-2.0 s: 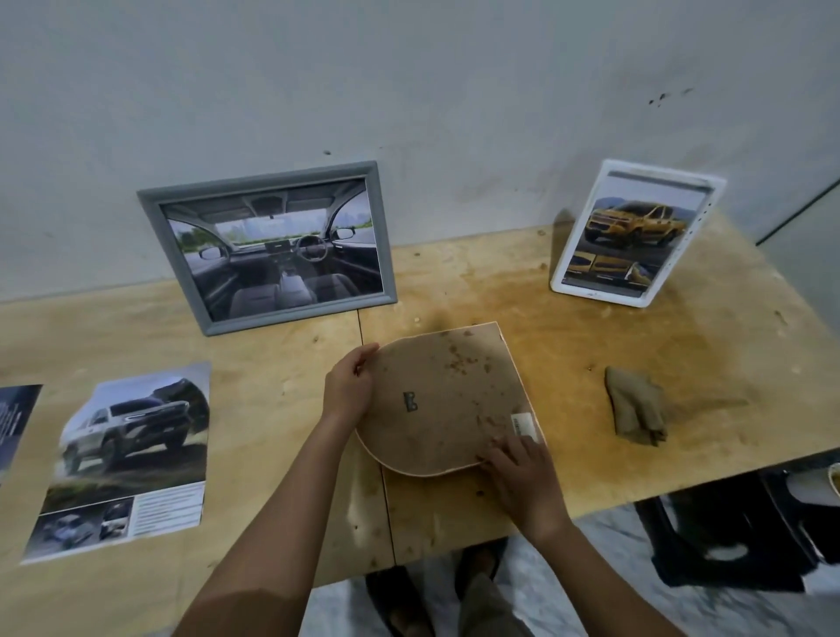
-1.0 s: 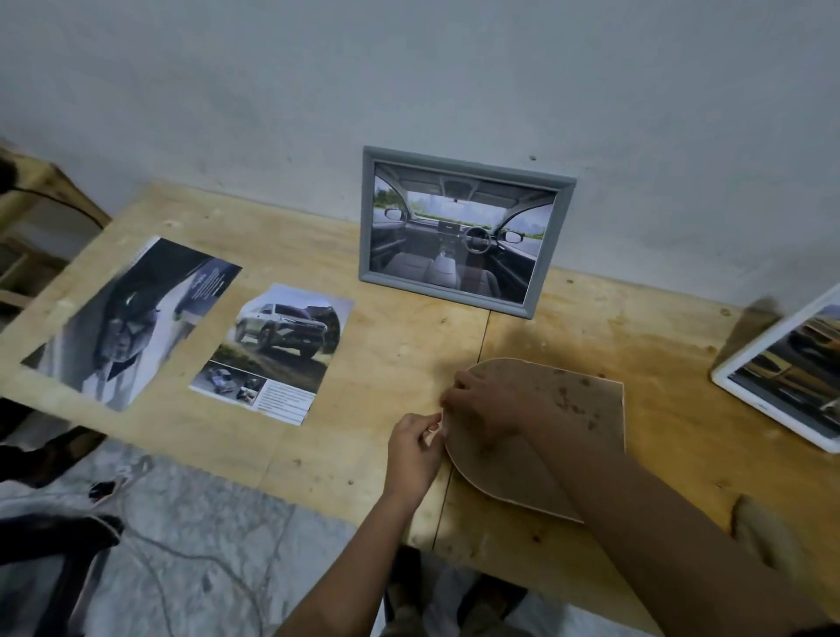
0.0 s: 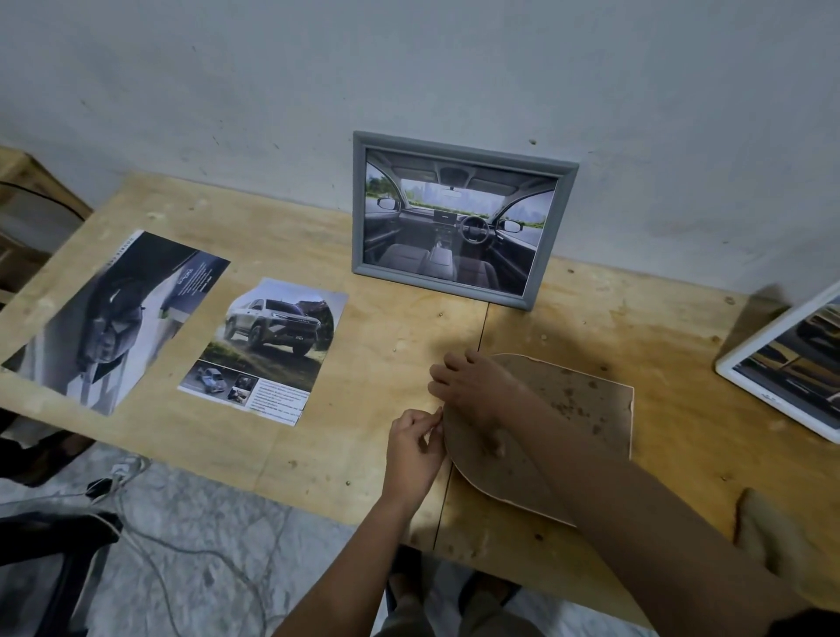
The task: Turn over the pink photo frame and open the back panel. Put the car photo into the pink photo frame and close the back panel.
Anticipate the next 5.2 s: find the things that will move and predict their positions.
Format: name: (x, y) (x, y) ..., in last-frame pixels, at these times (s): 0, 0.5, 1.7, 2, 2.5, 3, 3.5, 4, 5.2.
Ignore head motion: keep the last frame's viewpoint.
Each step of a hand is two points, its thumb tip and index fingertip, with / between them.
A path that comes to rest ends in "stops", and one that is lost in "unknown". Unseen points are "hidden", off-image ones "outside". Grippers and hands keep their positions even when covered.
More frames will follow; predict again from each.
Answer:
pink arched photo frame: (541, 439) (533, 440) (464, 455) (442, 463) (412, 515) stops
brown arched back panel: (541, 439) (538, 423) (652, 387) (642, 389) (635, 376) stops
white arched paper insert: hidden hidden (453, 436) (453, 436) (454, 438) (451, 433) (462, 431) (458, 379) (138, 309)
left hand: (440, 425)/(450, 419) (438, 419)/(443, 413) (371, 412)/(378, 403) (364, 414)/(370, 403) (424, 427)/(399, 374) (440, 446)/(402, 372) (417, 397)/(394, 364) (428, 423)/(427, 392) (58, 318)/(67, 286)
right hand: (473, 413)/(434, 382) (483, 416)/(436, 370) (691, 461)/(691, 470) (643, 462)/(676, 487) (500, 421)/(520, 392) (459, 454)/(515, 386) (487, 425)/(504, 393) (499, 390)/(521, 381) (170, 335)/(179, 339)

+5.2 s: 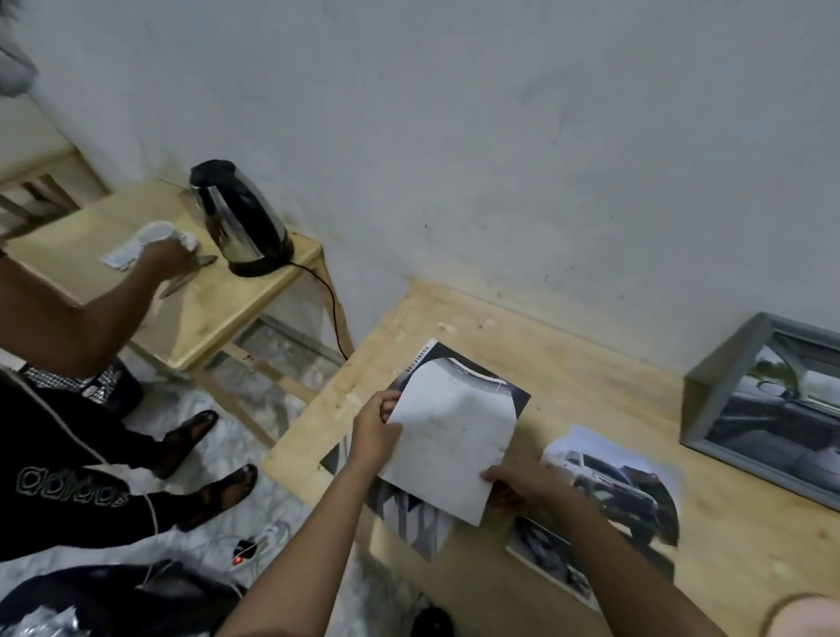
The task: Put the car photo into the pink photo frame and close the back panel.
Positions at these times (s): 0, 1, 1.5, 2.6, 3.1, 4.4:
white arched paper insert: (449, 437) (380, 422) (402, 421) stops
white pickup truck photo: (601, 512) (601, 512) (553, 506) (595, 519) outside outside
left hand: (389, 431)/(403, 401) (447, 407)/(449, 386) (522, 483)/(510, 459) (549, 466)/(544, 450) (756, 532)/(762, 523) outside
right hand: (482, 477)/(486, 483) (551, 445)/(551, 451) (570, 534)/(619, 539) (671, 542)/(663, 537) outside outside

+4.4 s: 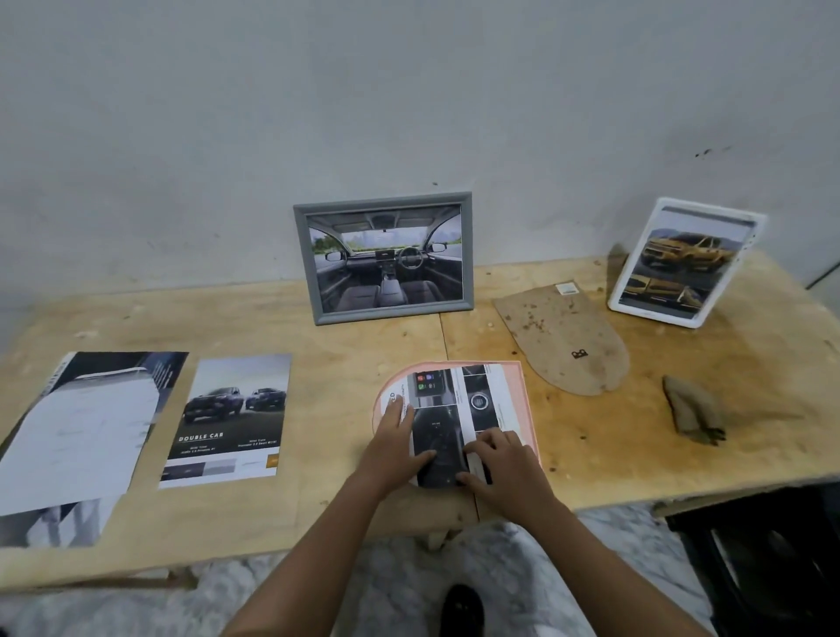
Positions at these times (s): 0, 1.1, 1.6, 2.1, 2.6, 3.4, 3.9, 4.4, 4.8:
brown arched back panel: (564, 336) (564, 336) (564, 336) (554, 335) (556, 344) (489, 380) (450, 429) stops
white pickup truck photo: (453, 423) (447, 429) (447, 441) (455, 444) (455, 444) (455, 444) (455, 444) (455, 444) (472, 364)
left hand: (438, 448)/(409, 398) (431, 443)/(421, 392) (427, 396)/(430, 385) (517, 318)/(491, 324) (540, 325)/(518, 319) (437, 375)/(438, 358) (395, 412)/(388, 383) (396, 411)/(379, 373) (388, 418)/(379, 383)
right hand: (455, 471)/(464, 448) (445, 457)/(471, 411) (471, 424)/(478, 417) (591, 350)/(612, 352) (593, 358)/(615, 372) (546, 404)/(550, 399) (505, 465)/(520, 466) (503, 460)/(523, 465) (511, 444)/(536, 425)

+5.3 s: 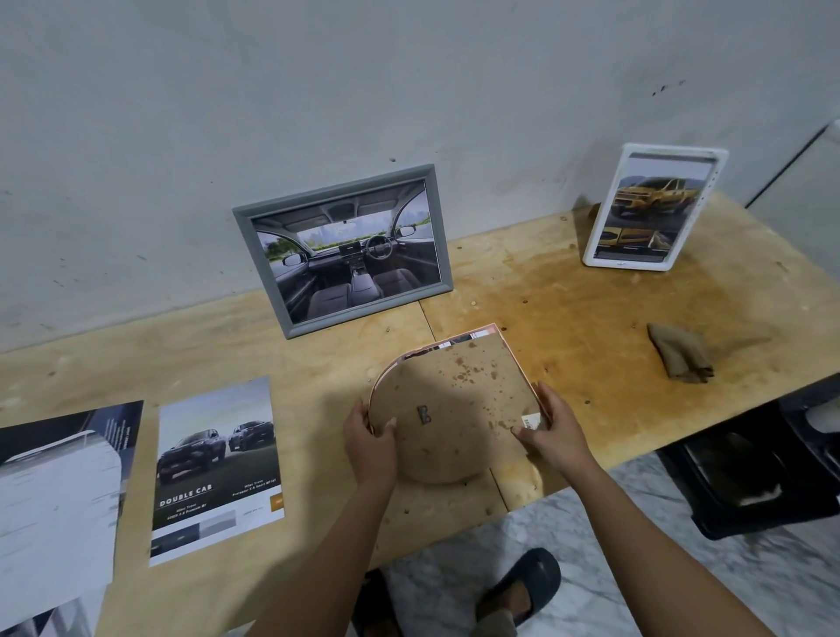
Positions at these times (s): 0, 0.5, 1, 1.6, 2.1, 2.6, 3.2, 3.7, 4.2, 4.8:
brown arched back panel: (454, 407) (455, 405) (454, 400) (451, 395) (460, 395) (466, 398) (457, 396) (457, 396) (457, 396) (462, 388)
left hand: (395, 421)/(365, 404) (395, 419)/(363, 403) (406, 416)/(371, 398) (405, 412)/(374, 397) (410, 424)/(379, 401) (414, 429)/(384, 408) (461, 422)/(425, 360) (461, 423)/(427, 358) (467, 430)/(431, 365) (393, 398)/(384, 387)
right hand: (512, 431)/(536, 383) (520, 424)/(530, 388) (505, 409)/(528, 388) (501, 402)/(526, 376) (439, 451)/(458, 376) (441, 452)/(458, 378) (479, 440)/(471, 361) (482, 434)/(477, 363) (487, 439)/(491, 383) (519, 370)/(522, 362)

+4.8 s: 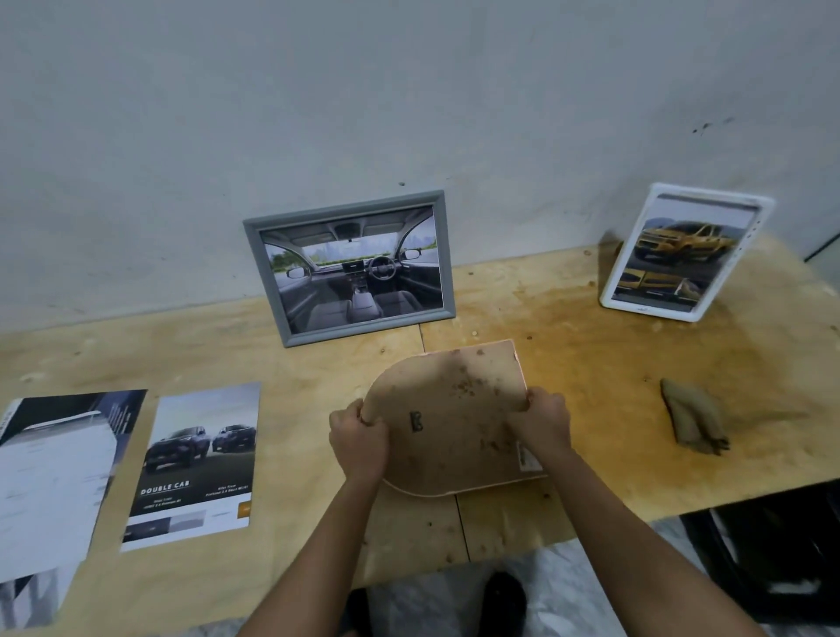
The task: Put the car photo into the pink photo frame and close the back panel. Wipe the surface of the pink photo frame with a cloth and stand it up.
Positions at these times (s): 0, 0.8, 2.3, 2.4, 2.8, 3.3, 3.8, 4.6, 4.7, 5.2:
pink arched photo frame: (451, 418) (491, 386) (505, 418) (506, 410) (514, 415) stops
white pickup truck photo: hidden (495, 383) (505, 416) (505, 407) (510, 410) (504, 407) (511, 407) (515, 409) (519, 409) (512, 410)
olive-brown cloth: (694, 416) (694, 416) (610, 394) (588, 376) (561, 361) (545, 352) (486, 358) (445, 383) (465, 387) (565, 338)
left hand: (374, 420)/(368, 406) (413, 401)/(403, 390) (420, 401)/(417, 422) (419, 395)/(415, 416) (431, 397)/(425, 413) (426, 387)/(428, 378) (424, 386)/(425, 379) (427, 390)/(426, 382) (429, 391)/(430, 382) (426, 397)/(427, 389)
right hand: (509, 410)/(515, 401) (583, 398)/(574, 386) (625, 376)/(616, 383) (594, 357)/(583, 360) (557, 345)/(565, 340) (537, 354)/(538, 334) (489, 366)/(484, 345) (447, 371)/(438, 382) (470, 367)/(458, 368) (565, 334)/(570, 336)

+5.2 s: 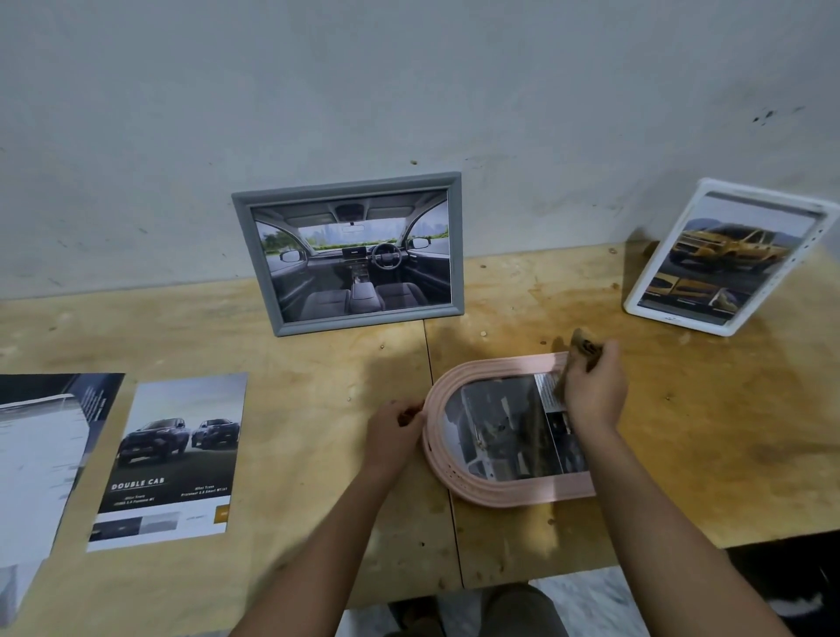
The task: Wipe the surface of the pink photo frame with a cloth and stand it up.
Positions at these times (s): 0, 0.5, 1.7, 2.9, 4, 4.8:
pink arched photo frame: (520, 428) (518, 428) (524, 421) (522, 416) (521, 407) (516, 406)
white pickup truck photo: (516, 427) (518, 426) (527, 420) (521, 413) (519, 406) (514, 405)
olive-brown cloth: (581, 353) (510, 373) (438, 399) (452, 457) (485, 453) (537, 466)
left hand: (423, 406)/(424, 397) (421, 407)/(421, 396) (425, 424)/(426, 415) (445, 397)/(433, 408) (443, 414)/(436, 404) (435, 413)/(430, 400)
right hand: (581, 348)/(586, 351) (505, 371)/(495, 349) (446, 395)/(443, 401) (433, 471)/(443, 458) (466, 480)/(453, 456) (508, 491)/(504, 478)

